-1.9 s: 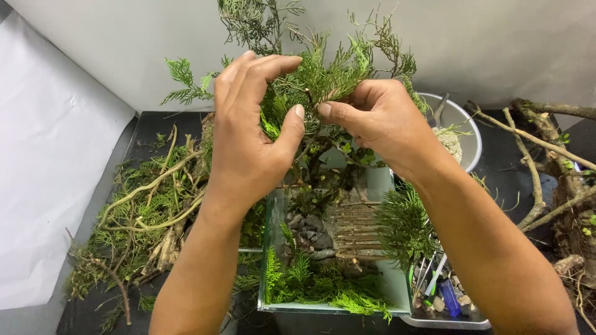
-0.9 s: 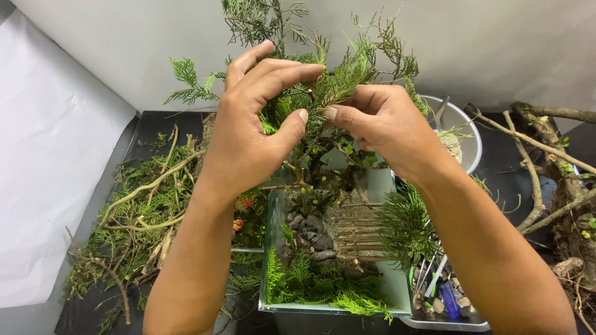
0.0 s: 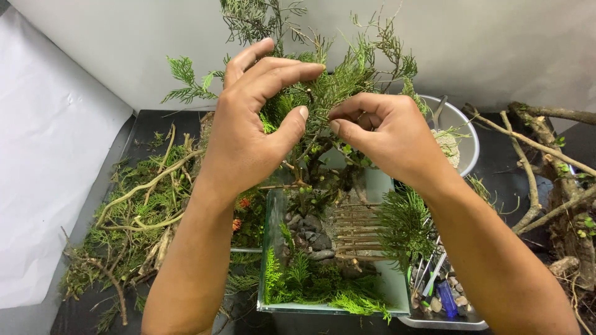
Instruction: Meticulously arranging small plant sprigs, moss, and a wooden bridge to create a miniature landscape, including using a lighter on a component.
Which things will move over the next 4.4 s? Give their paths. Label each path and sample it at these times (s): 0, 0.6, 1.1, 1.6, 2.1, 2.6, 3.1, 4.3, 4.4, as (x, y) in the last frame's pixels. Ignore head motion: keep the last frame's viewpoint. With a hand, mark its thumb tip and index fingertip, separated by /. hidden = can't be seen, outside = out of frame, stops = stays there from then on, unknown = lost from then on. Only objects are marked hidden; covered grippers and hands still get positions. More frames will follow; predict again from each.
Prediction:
right hand: (331, 125)/(326, 120) (323, 125)/(321, 120) (322, 122)/(319, 117) (319, 124)/(313, 113) (321, 124)/(321, 122) (336, 120)/(327, 120) (334, 116)/(328, 122) (329, 116)/(329, 127) (328, 116)/(332, 132)

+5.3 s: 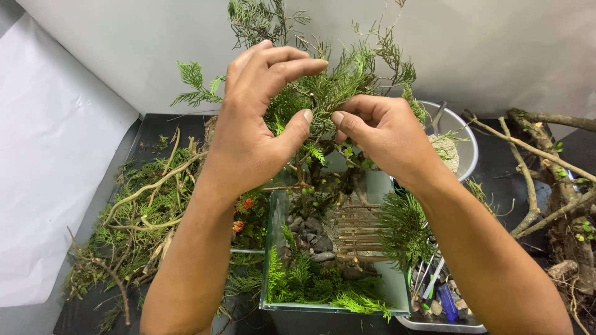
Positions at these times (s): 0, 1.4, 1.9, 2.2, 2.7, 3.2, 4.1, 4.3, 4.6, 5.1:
left hand: (305, 115)/(321, 66) (308, 109)/(313, 70) (307, 109)/(314, 70) (308, 108)/(314, 71) (308, 107)/(312, 71) stops
right hand: (333, 114)/(336, 137) (441, 201)/(431, 186) (411, 334)/(388, 321) (401, 334)/(377, 327) (401, 329)/(373, 325) (400, 322)/(372, 316) (395, 323)/(368, 315) (387, 317)/(373, 316) (382, 193)/(375, 185) (334, 137)/(329, 128)

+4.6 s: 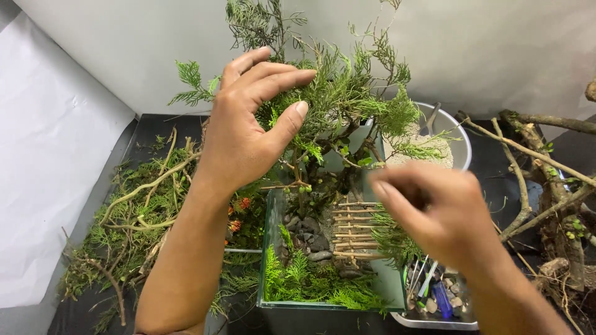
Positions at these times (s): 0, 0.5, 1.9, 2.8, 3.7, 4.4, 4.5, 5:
left hand: (303, 106)/(310, 73) (300, 106)/(307, 74) (300, 106)/(306, 74) (300, 106)/(306, 74) (299, 108)/(307, 72) (307, 114)/(296, 39) stops
right hand: (377, 190)/(370, 182) (330, 136)/(325, 127) (325, 156)/(319, 132) (321, 131)/(316, 133) (315, 130)/(315, 133) (317, 132)/(314, 133) stops

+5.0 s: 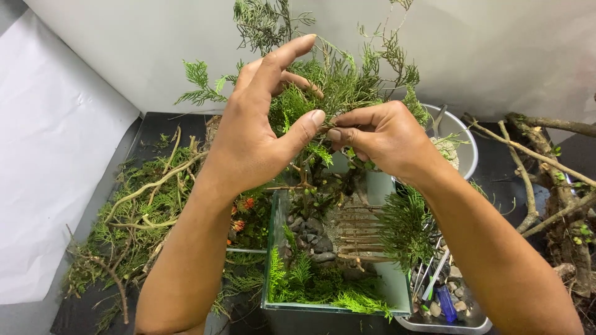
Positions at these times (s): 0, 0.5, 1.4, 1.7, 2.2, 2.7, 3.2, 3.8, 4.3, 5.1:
thin green foliage clipping: hidden hidden hidden hidden hidden hidden (240, 285) (240, 285) (254, 275) (234, 268)
left hand: (318, 116)/(311, 41) (319, 119)/(326, 66) (318, 119)/(326, 83) (318, 119)/(324, 71) (290, 105)/(273, 20) (204, 109)/(206, 19) (186, 166)/(178, 116) (239, 273)/(243, 262) (246, 283)/(255, 273) (229, 270)/(236, 239)
right hand: (328, 133)/(323, 132) (327, 136)/(327, 130) (327, 142)/(334, 132) (338, 143)/(341, 127) (353, 132)/(347, 120) (359, 132)/(353, 116) (433, 175)/(427, 167) (435, 245)/(431, 237) (422, 254)/(418, 243) (431, 259)/(425, 247)

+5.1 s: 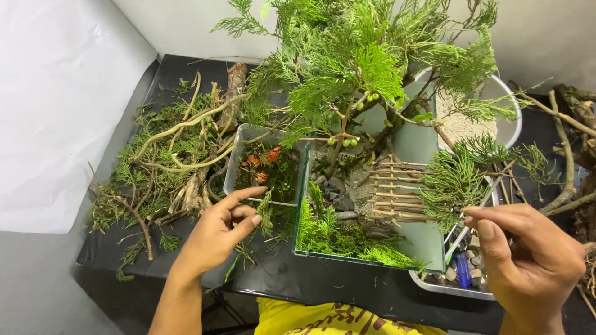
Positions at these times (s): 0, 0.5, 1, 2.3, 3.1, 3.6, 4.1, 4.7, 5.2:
small green cypress sprig: hidden hidden hidden (483, 230) (470, 244) (484, 226) (499, 207) (428, 229) (428, 205)
thin green foliage clipping: (265, 214) (274, 230) hidden hidden hidden hidden hidden hidden hidden
left hand: (257, 217)/(264, 188) (269, 215)/(270, 198) (322, 204)/(327, 192) (373, 223)/(382, 210) (366, 223)/(374, 212) (361, 220)/(371, 207) (359, 218)/(369, 207) (435, 231)/(439, 210) (419, 196)/(419, 195)
right hand: (480, 219)/(473, 208) (575, 204)/(558, 195) (456, 228)/(453, 204) (504, 225)/(511, 227) (492, 208)/(490, 197) (436, 213)/(452, 202) (510, 210)/(507, 212) (445, 239)/(444, 233) (429, 215)/(441, 179)

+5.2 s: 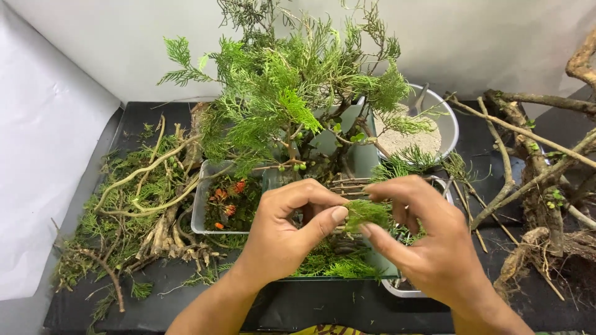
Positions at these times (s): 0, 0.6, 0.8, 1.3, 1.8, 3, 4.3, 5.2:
small green cypress sprig: (366, 216) (360, 123) (346, 104) (350, 102) (351, 97) (354, 234) (343, 252) (346, 246)
left hand: (344, 210)/(346, 209) (328, 190)/(335, 183) (331, 198)/(337, 196) (332, 200)/(336, 202) (329, 201)/(333, 204) (351, 235)/(351, 235) (366, 255)/(363, 253) (369, 246)/(370, 249)
right hand: (364, 225)/(368, 191) (367, 135)/(365, 130) (352, 111)/(353, 107) (345, 103)/(348, 99) (345, 101)/(348, 99) (365, 228)/(365, 229) (384, 255)/(380, 252) (403, 254)/(395, 230)

